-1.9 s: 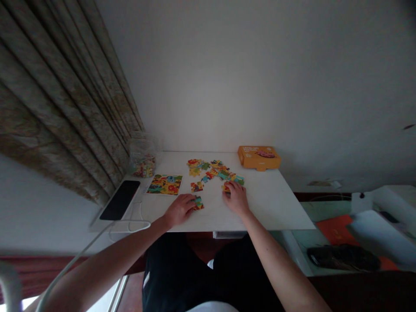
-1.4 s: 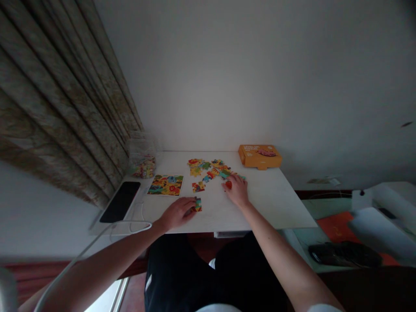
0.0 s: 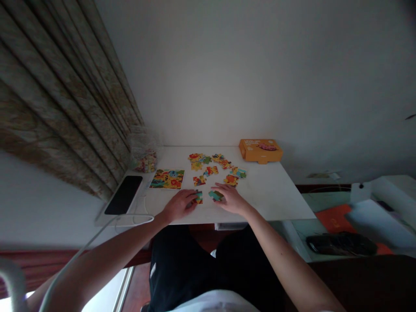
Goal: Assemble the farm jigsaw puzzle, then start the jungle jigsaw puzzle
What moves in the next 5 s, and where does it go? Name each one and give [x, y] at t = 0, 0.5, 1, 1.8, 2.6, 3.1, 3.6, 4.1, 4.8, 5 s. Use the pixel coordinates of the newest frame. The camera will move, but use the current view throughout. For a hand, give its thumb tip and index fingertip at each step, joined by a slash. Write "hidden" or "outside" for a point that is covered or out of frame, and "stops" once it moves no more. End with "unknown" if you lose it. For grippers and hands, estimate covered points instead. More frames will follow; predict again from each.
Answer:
teal and green puzzle piece: [216, 196] [215, 201] [215, 202] [205, 198] [206, 198] [211, 197] stops
left hand: [195, 203]/[199, 198] [195, 203]/[200, 198] [195, 204]/[199, 194] [195, 204]/[201, 200] [196, 204]/[204, 200] [212, 170]/[215, 165] [218, 160]/[217, 154] [212, 157]/[211, 153] [196, 162]/[198, 158] [202, 166]/[204, 163]
right hand: [216, 200]/[211, 190] [215, 197]/[216, 192] [215, 209]/[211, 198] [208, 204]/[203, 198] [209, 204]/[204, 199] [210, 204]/[205, 201] [212, 203]/[210, 201] [237, 183]/[235, 179] [234, 175]/[236, 169] [223, 171]/[224, 164]

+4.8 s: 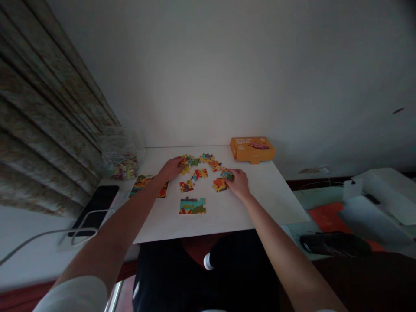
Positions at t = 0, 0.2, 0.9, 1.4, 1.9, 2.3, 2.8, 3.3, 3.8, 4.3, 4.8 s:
yellow puzzle piece: hidden hidden hidden hidden hidden hidden hidden [184, 167] [183, 167] [179, 161] [201, 176]
left hand: [184, 165]/[186, 160] [190, 170]/[192, 165] [200, 172]/[200, 168] [199, 170]/[201, 163] [204, 173]/[210, 163] [194, 190]/[196, 181] [187, 176]/[190, 169] [178, 163]/[179, 158] [187, 169]/[182, 161] [176, 159]/[175, 159] [195, 176]/[195, 177]
right hand: [225, 177]/[227, 170] [214, 174]/[214, 166] [214, 174]/[214, 169] [214, 172]/[216, 168] [210, 177]/[210, 172] [212, 172]/[213, 165] [214, 166]/[214, 161] [214, 166]/[214, 161] [213, 165]/[215, 161] [212, 165]/[215, 162] [216, 168]/[215, 167]

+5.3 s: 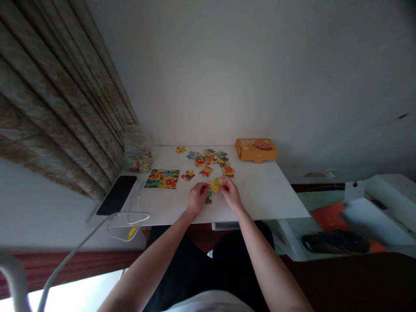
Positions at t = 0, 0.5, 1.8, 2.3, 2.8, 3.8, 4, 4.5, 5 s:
yellow puzzle piece: [216, 185] [222, 190] [224, 195] stops
green and yellow puzzle piece: hidden hidden hidden hidden hidden [204, 157] [203, 157] [210, 164] [231, 185]
light blue puzzle piece: [193, 155] [193, 155] [193, 155] [195, 156] [180, 154] stops
red and orange puzzle piece: [200, 162] [200, 162] [200, 162] [200, 160] [186, 161] stops
left hand: [207, 187]/[209, 187] [205, 203]/[208, 197] [195, 181]/[199, 179] [201, 160]/[199, 154] [188, 158]/[187, 153] [203, 160]/[205, 154] [204, 155]/[204, 154] [214, 164]/[211, 163] [224, 188]/[224, 185]
right hand: [218, 184]/[219, 179] [225, 186]/[222, 181] [221, 193]/[222, 192] [219, 192]/[221, 186] [219, 192]/[221, 187] [220, 190]/[222, 187] [220, 189]/[223, 186] [225, 186]/[226, 181] [233, 184]/[234, 182]

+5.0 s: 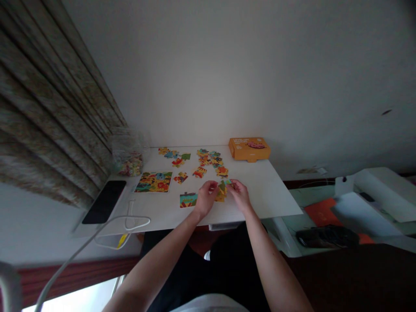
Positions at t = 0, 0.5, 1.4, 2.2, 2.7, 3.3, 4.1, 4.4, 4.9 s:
green and yellow puzzle piece: [224, 185] [220, 186] [197, 195] [198, 197] [203, 198] stops
left hand: [217, 189]/[217, 186] [193, 202]/[201, 199] stops
right hand: [226, 185]/[227, 182] [225, 185]/[227, 180] [206, 193]/[203, 190] [205, 194]/[205, 190] [222, 201]/[220, 190] [220, 200]/[220, 192] [216, 201]/[212, 196] [217, 201]/[211, 196] [216, 203]/[208, 195]

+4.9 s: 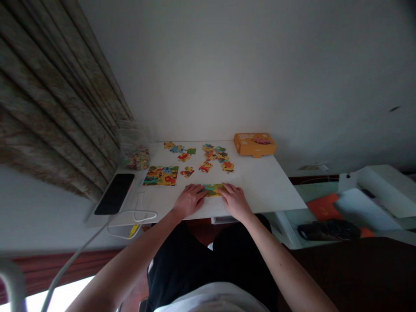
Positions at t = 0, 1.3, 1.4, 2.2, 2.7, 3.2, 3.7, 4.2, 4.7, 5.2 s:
yellow puzzle piece with dark blue patch: [222, 159] [222, 159] [223, 158] [223, 158] [214, 178] stops
left hand: [202, 198]/[209, 193] [203, 200]/[210, 195] [203, 199]/[210, 195] [207, 202]/[215, 197] [208, 201]/[214, 198] [208, 201]/[214, 198] [208, 201]/[214, 198] [207, 202]/[215, 198] [205, 175]/[207, 171] [203, 168]/[204, 164]
right hand: [222, 196]/[215, 189] [225, 168]/[225, 163] [223, 163]/[224, 156] [225, 157]/[227, 156] [211, 178]/[210, 176] [211, 181]/[209, 178] [211, 181]/[210, 178] [217, 191]/[213, 187] [217, 191]/[213, 187] [226, 183]/[226, 179]

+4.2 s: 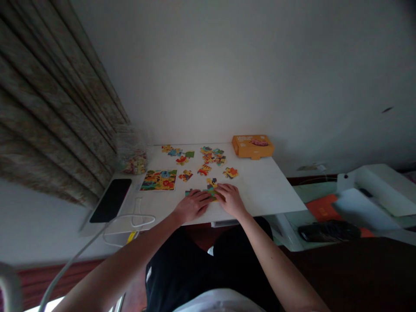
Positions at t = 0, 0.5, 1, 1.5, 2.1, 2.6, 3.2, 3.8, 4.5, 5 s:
orange and yellow puzzle piece: [231, 172] [231, 172] [231, 172] [232, 171] [238, 165] [234, 163] stops
red and orange striped puzzle piece: [205, 170] [205, 170] [202, 165] [197, 165] [188, 162] hidden hidden hidden [188, 163] [188, 163]
left hand: [207, 206]/[214, 201] [204, 178]/[206, 175] [202, 171]/[203, 167] [198, 170]/[196, 163] [192, 167]/[187, 162] [203, 165]/[204, 160] [215, 153]/[215, 152] [202, 164]/[203, 158] [197, 203]/[202, 195] [196, 203]/[202, 195]
right hand: [216, 194]/[213, 190] [216, 194]/[213, 191] [226, 186]/[226, 182] [230, 178]/[235, 170] [233, 166]/[238, 164] [227, 168]/[230, 165] [230, 166]/[233, 164] [229, 167]/[232, 164] [223, 159]/[224, 156] [216, 154]/[219, 148]

